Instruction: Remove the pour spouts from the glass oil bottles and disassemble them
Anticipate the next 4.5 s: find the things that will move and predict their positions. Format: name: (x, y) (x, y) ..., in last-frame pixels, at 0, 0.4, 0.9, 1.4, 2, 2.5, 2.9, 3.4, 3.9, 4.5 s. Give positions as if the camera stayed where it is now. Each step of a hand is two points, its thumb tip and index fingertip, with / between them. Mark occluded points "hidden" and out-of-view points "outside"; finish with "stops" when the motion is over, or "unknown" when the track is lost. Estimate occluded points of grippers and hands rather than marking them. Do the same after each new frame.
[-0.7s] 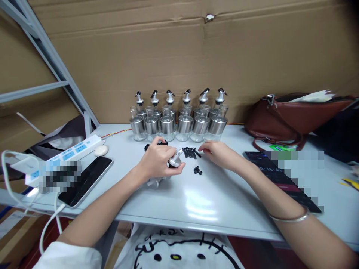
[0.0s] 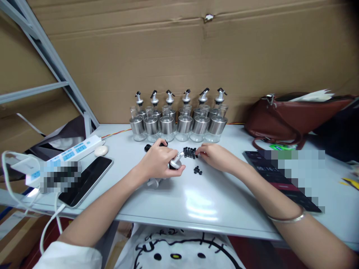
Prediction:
left hand: (182, 165)/(171, 164) (182, 165)/(171, 164) (182, 166)/(171, 164) (183, 167)/(171, 165) (183, 167)/(171, 165) (183, 168)/(172, 165) (186, 170)/(170, 166) (188, 172)/(171, 167) (188, 172)/(172, 165) (186, 164)/(175, 157)
right hand: (202, 153)/(195, 155) (200, 154)/(195, 157) (196, 156)/(193, 158) (194, 155)/(188, 156) (194, 154)/(186, 155) (194, 147)/(187, 149) (190, 153)/(183, 147) (186, 156)/(182, 157) (187, 157)/(186, 162) (188, 149)/(202, 162)

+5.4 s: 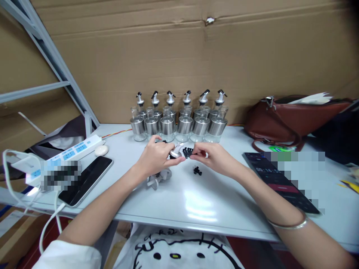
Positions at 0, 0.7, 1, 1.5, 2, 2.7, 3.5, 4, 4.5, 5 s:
silver pour spout body: (176, 152) (176, 153) (176, 153) (177, 154) (178, 155) (179, 158) (184, 160) (186, 160) (185, 168) (188, 158)
black rubber stopper: (170, 155) (170, 156) (170, 156) (172, 157) (172, 158) (173, 161) (178, 161) (178, 165) (179, 168) (182, 157)
left hand: (185, 158)/(170, 157) (186, 159)/(169, 157) (186, 159)/(169, 157) (186, 161)/(170, 158) (186, 162)/(170, 158) (187, 167)/(173, 160) (190, 175)/(177, 160) (187, 159)/(174, 168) (188, 158)/(176, 174) (187, 149)/(181, 166)
right hand: (191, 157)/(197, 159) (206, 175)/(197, 171) (204, 174)/(198, 170) (204, 175)/(191, 173) (200, 179)/(191, 175) (188, 164)/(190, 162) (186, 157)/(188, 165) (188, 162)/(186, 166) (189, 171)/(188, 171) (194, 158)/(193, 161)

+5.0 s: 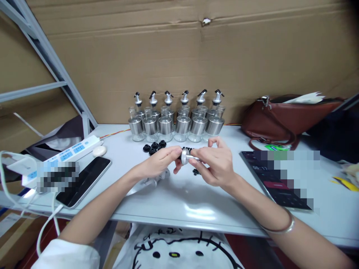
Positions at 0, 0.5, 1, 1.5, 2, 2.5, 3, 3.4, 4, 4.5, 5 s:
silver pour spout body: (186, 158) (184, 151) (181, 150) (185, 146) (189, 140) (188, 142) (187, 141) (187, 142) (178, 153) (172, 167) (169, 177)
black rubber stopper: (180, 157) (179, 150) (175, 148) (169, 140) (149, 133) (147, 144) stops
left hand: (185, 148)/(179, 165) (180, 150)/(176, 153) (174, 145)/(172, 150) (167, 138)/(163, 139) (147, 134)/(150, 131) (144, 143)/(146, 143) (147, 143)/(147, 143) stops
right hand: (191, 158)/(191, 160) (187, 147)/(192, 164) (183, 153)/(186, 160) (189, 149)/(184, 146) (195, 145)/(189, 141) (193, 146)/(188, 143) (192, 146)/(188, 144) (192, 147)/(187, 144) (183, 155)/(181, 154) (177, 166)/(174, 164) (175, 182)/(173, 177)

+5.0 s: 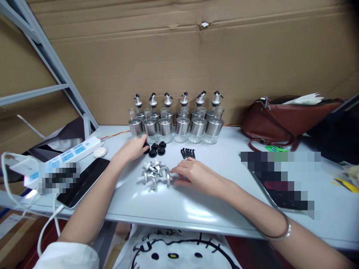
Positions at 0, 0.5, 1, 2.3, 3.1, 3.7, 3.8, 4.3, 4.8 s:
silver pour spout body: (169, 178) (167, 188) (165, 188) (165, 188) hidden hidden hidden hidden hidden
glass oil bottle with steel sleeve: (213, 115) (213, 115) (213, 115) hidden (186, 182) (187, 181) (187, 181) (186, 187) (187, 193)
silver pour spout with black stopper: (217, 99) (217, 99) (217, 99) hidden (189, 157) (194, 159) (195, 160) (193, 162) (197, 169)
black spout lever: (220, 94) (220, 94) (220, 94) hidden (191, 145) (197, 147) (198, 148) (196, 151) (198, 158)
left hand: (147, 146)/(146, 144) (149, 145)/(148, 144) (152, 145)/(148, 143) (155, 131)/(152, 119) (196, 189)/(199, 163) (195, 193)/(198, 176) (195, 192)/(198, 174) (194, 198)/(200, 175) (194, 208)/(201, 186)
right hand: (175, 183)/(173, 177) (174, 190)/(170, 188) (177, 194)/(171, 192) unknown

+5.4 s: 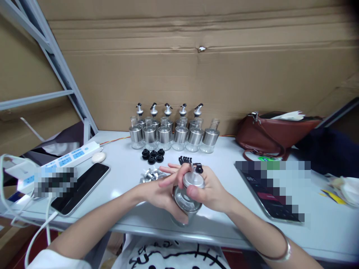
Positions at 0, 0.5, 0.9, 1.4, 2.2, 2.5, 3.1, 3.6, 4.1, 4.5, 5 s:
glass oil bottle with steel sleeve: (186, 203) (186, 204) (187, 206) (190, 211) (192, 207) (190, 203) (184, 192) (192, 161) (220, 144) (213, 139) (209, 136)
silver pour spout with black stopper: (194, 179) (193, 175) (194, 177) (195, 179) (196, 168) (232, 169) (193, 155) (208, 114) (230, 111) (221, 113) (215, 117)
black spout lever: (198, 167) (199, 162) (199, 163) (196, 164) (200, 150) (264, 165) (205, 153) (210, 98) (228, 104) (219, 108) (213, 112)
left hand: (188, 223)/(194, 202) (188, 226)/(189, 203) (187, 229)/(184, 205) (192, 244)/(192, 219) (191, 242)/(196, 215) (190, 240)/(204, 209) (194, 201)/(189, 169) (167, 147)/(164, 142) (150, 135)/(147, 136) (151, 136)/(149, 137) (152, 138)/(151, 138)
right hand: (185, 191)/(180, 191) (204, 191)/(181, 183) (204, 191)/(181, 182) (208, 194)/(183, 190) (212, 164)/(181, 177) (243, 181)/(211, 166) (173, 163)/(185, 150) (186, 123)/(201, 125) (215, 117)/(227, 118) (209, 120)/(217, 118) (205, 122)/(212, 119)

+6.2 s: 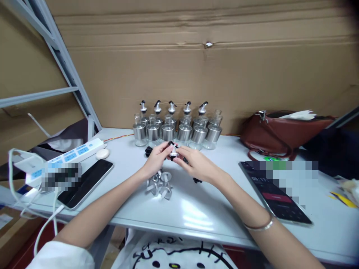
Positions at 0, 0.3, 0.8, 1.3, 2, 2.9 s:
silver pour spout with black stopper: (174, 152) (176, 154) (173, 152) (176, 153) (177, 153) (188, 170)
black spout lever: (171, 143) (174, 145) (178, 145) (182, 148) (184, 147) (200, 153)
left hand: (176, 146)/(177, 148) (178, 147)/(180, 148) (174, 140)/(172, 150) (186, 157)/(179, 153) (182, 156)/(178, 156) (194, 178)/(190, 170)
right hand: (174, 159)/(173, 159) (181, 157)/(178, 162) (178, 157)/(176, 145) (182, 154)/(179, 145) (180, 156)/(179, 146) (207, 148)/(194, 158)

